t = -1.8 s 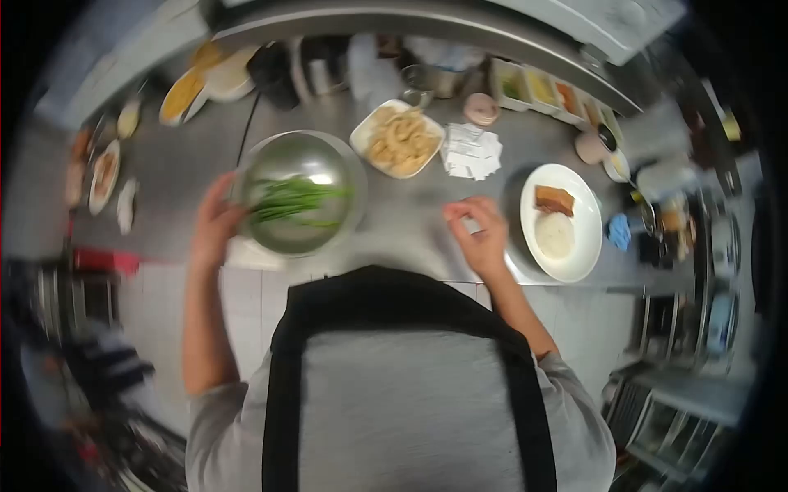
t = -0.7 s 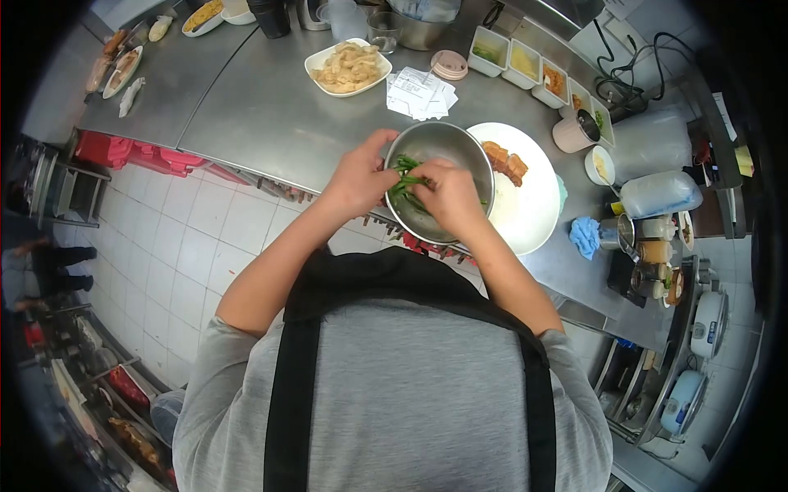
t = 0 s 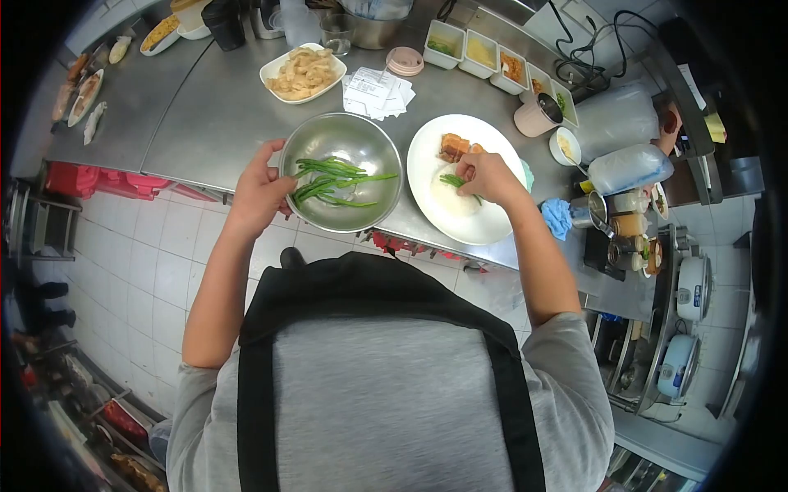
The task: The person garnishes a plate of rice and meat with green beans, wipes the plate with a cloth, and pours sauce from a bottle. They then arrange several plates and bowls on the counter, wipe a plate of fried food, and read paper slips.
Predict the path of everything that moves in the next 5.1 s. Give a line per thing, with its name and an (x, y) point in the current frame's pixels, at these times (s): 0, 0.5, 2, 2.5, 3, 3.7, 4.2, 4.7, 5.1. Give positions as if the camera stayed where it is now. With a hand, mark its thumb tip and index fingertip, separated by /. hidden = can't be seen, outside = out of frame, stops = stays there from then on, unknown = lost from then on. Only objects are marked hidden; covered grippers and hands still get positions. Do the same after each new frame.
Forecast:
steel mixing bowl: (341, 172) (355, 169) (150, 28) hidden hidden hidden hidden hidden hidden
white plate of rice and pork: (465, 180) (465, 180) (465, 180) (465, 180) (465, 180) (479, 180) (481, 178) (475, 178) (469, 182)
green cloth: (528, 175) (528, 175) (528, 175) (528, 175) (528, 175) (528, 175) (550, 178) (523, 176) (521, 194)
left hand: (293, 180)/(291, 145) (306, 176)/(301, 139) (129, 50)/(122, 51) outside (300, 110)/(307, 98) (427, 173)/(442, 169) (423, 151)/(431, 137) (442, 152)/(448, 144) (427, 154)/(439, 147)
right hand: (465, 194)/(466, 179) (439, 159)/(436, 146) (482, 174)/(484, 163) (502, 251)/(517, 241) (547, 222)/(557, 210) (551, 206)/(552, 201) (562, 188)/(570, 185) (503, 169)/(507, 163) (508, 209)/(498, 200)

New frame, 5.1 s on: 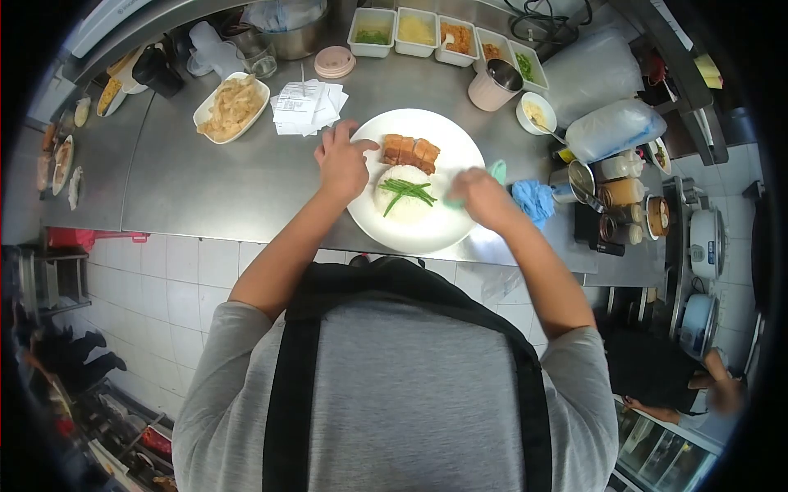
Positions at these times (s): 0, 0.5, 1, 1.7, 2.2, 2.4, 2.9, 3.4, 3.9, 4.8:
small bunch of green beans: (406, 191) (406, 204) (444, 192) (444, 192) (444, 192) (444, 192) (439, 194) (460, 195) stops
white plate of rice and pork: (415, 181) (420, 196) (441, 179) (441, 179) (441, 179) (441, 179) (440, 180) (452, 179) stops
green cloth: (480, 182) (525, 216) (523, 205) stops
squeeze bottle of dark sauce: hidden hidden (670, 199) (631, 170) (625, 163) (624, 161) (700, 213) (570, 231) (518, 216) (545, 216)
left hand: (362, 163)/(373, 151) (360, 225)/(341, 201) (473, 210)/(476, 209) (547, 232)/(557, 209) (457, 290)/(446, 279) (432, 298)/(418, 288) (412, 228)/(390, 218) (436, 232)/(409, 218) (437, 235)/(407, 212) (434, 223)/(419, 205)
right hand: (464, 203)/(452, 195) (511, 219)/(514, 207) (634, 251)/(637, 223) (639, 179)/(635, 158) (628, 177)/(626, 151) (616, 173)/(620, 149) (712, 225)/(711, 187) (560, 247)/(559, 202) (505, 232)/(510, 190) (532, 225)/(541, 184)

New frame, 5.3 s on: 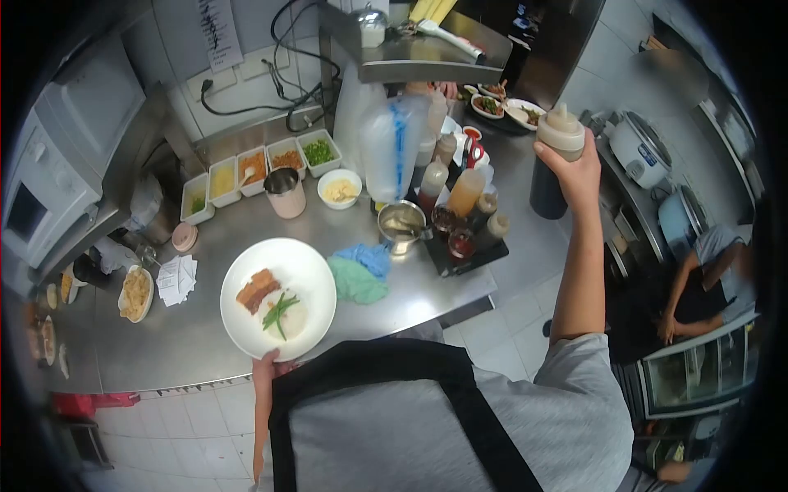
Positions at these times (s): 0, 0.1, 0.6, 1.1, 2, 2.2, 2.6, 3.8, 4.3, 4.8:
small bunch of green beans: (280, 310) (279, 315) (326, 368) (401, 404) (562, 252) (549, 244) (539, 236) (601, 166) (600, 164) (563, 165)
white plate of rice and pork: (278, 299) (277, 303) (318, 353) (396, 388) (563, 243) (550, 236) (535, 228) (600, 163) (601, 162) (565, 163)
squeeze bottle of dark sauce: (555, 160) (548, 143) (467, 146) (456, 167) stops
bamboo dumpling steamer on a plate: (561, 178) (561, 178) (561, 178) (561, 178) (561, 178) (561, 178) (561, 178) (561, 178) (563, 177) (539, 177)
left hand: (276, 351)/(269, 335) (283, 360)/(273, 344) (348, 408)/(317, 396) (429, 452)/(392, 438) (556, 277)/(536, 261) (518, 284)/(502, 276) (436, 336)/(418, 341) (553, 196)/(546, 194) (548, 183)/(545, 181) (510, 156)/(507, 149)
right hand: (539, 146)/(563, 128) (536, 130)/(556, 115) (466, 157)/(463, 125) (494, 162)/(492, 148) (606, 241)/(591, 243) (588, 229)/(575, 235) (570, 209)/(566, 218) (625, 181)/(618, 177) (616, 179)/(611, 177) (582, 177)/(576, 177)

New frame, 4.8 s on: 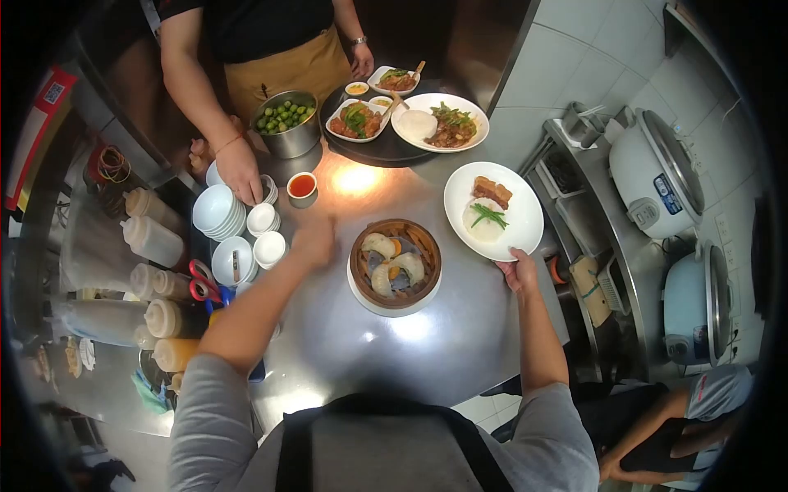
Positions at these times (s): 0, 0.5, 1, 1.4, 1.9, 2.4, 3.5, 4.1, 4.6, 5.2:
small bunch of green beans: (488, 215) (483, 215) (469, 205) stops
white plate of rice and pork: (494, 212) (487, 208) (478, 204) stops
small white sauce cup: (270, 247) (270, 247) (270, 247) (270, 247) (270, 247) (270, 247) (270, 247) (270, 247) (277, 245) (287, 234)
left hand: (331, 235)/(334, 218) (414, 158)/(419, 129) (383, 370)/(405, 343) (290, 463)/(287, 460) (302, 475)/(292, 474) (245, 469)/(244, 468) (135, 411)/(126, 407) (139, 409)/(130, 407) stops
right hand: (513, 247)/(506, 242) (512, 239)/(500, 240) (504, 246)/(490, 256) (513, 274)/(498, 276) (515, 271)/(500, 272) (495, 306)/(492, 305) (400, 404)/(394, 407) (332, 340)/(332, 339) (286, 234)/(291, 231) (302, 207)/(314, 203)

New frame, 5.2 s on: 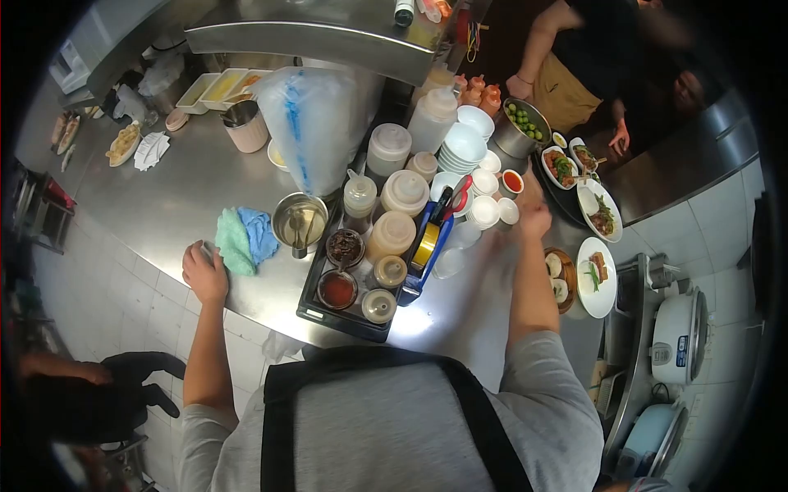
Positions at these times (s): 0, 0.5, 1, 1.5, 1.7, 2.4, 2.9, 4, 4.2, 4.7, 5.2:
tall squeeze bottle of brown sauce: (437, 81) (437, 81) (485, 80) (566, 211) (551, 244) (559, 233) (547, 244) (441, 87) stops
right hand: (525, 202)/(531, 205) (437, 102)/(438, 80) (472, 82)/(482, 70) (562, 190)/(569, 179) (539, 235)/(552, 218) (543, 241)/(547, 224) (534, 237)/(549, 224) (532, 148)/(532, 145) (590, 229)/(602, 225) (540, 294)/(550, 283) (478, 341)/(482, 328)

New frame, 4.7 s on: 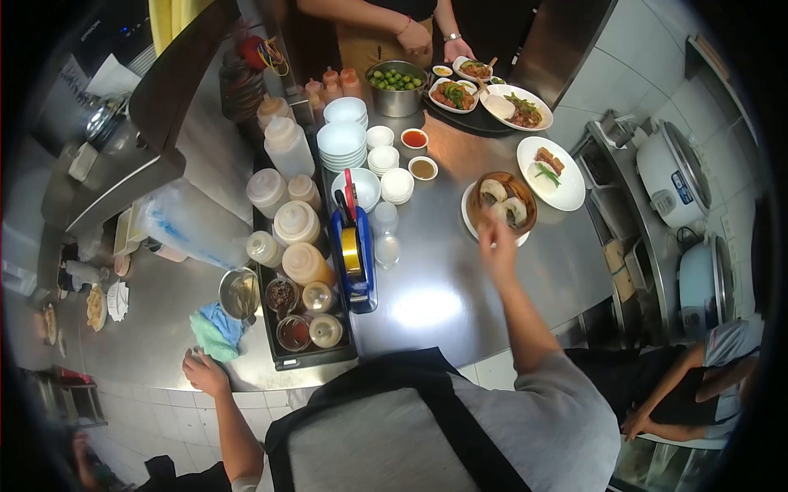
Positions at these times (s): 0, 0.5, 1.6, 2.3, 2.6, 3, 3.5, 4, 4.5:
small bunch of green beans: (547, 173) (547, 173) (547, 173) (542, 166) (518, 134) (514, 124) (515, 131) stops
white plate of rice and pork: (550, 173) (550, 173) (550, 173) (546, 165) (522, 133) (517, 123) (520, 131) stops
left hand: (200, 354)/(187, 351) (195, 358)/(183, 355) (194, 358)/(183, 354) (207, 371)/(196, 367) stops
right hand: (484, 229)/(486, 213) (456, 304)/(452, 291) (515, 285)/(534, 277) (566, 193)/(568, 189) (548, 159)/(545, 155) (539, 150)/(534, 144) (498, 260)/(483, 262) (490, 239)/(485, 233) (505, 256)/(517, 243)

